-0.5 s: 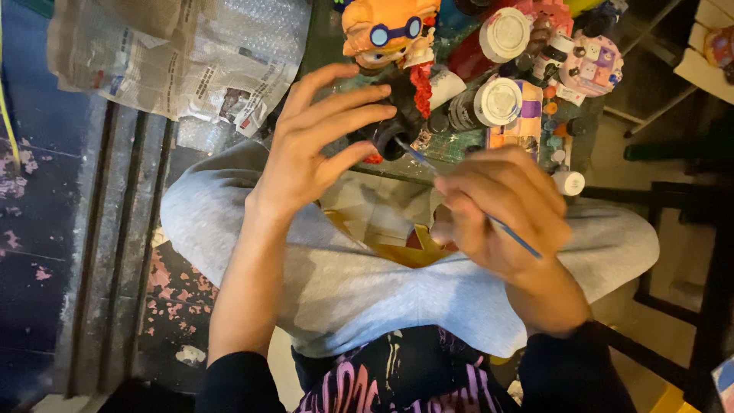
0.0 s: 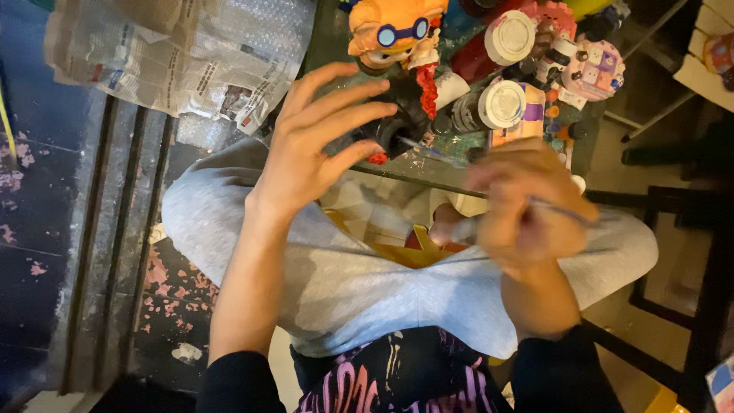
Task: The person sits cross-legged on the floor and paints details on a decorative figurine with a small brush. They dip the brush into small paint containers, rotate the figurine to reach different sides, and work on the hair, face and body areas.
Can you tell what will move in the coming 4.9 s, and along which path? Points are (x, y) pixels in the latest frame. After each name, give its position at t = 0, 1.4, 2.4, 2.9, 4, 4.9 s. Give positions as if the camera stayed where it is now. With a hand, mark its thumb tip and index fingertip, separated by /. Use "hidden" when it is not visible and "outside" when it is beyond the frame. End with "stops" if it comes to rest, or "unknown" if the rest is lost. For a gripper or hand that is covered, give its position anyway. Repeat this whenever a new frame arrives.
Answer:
thin blue paintbrush: (495, 181) (482, 203) (442, 205) (432, 209) (433, 202) (415, 204)
left hand: (378, 153)/(387, 108) (363, 113)/(349, 72) (363, 110)/(350, 67) stops
right hand: (502, 174)/(493, 171) (456, 190)/(455, 182) (429, 197)/(433, 190) (426, 196)/(426, 186) (432, 197)/(430, 186) (409, 200)/(404, 186)

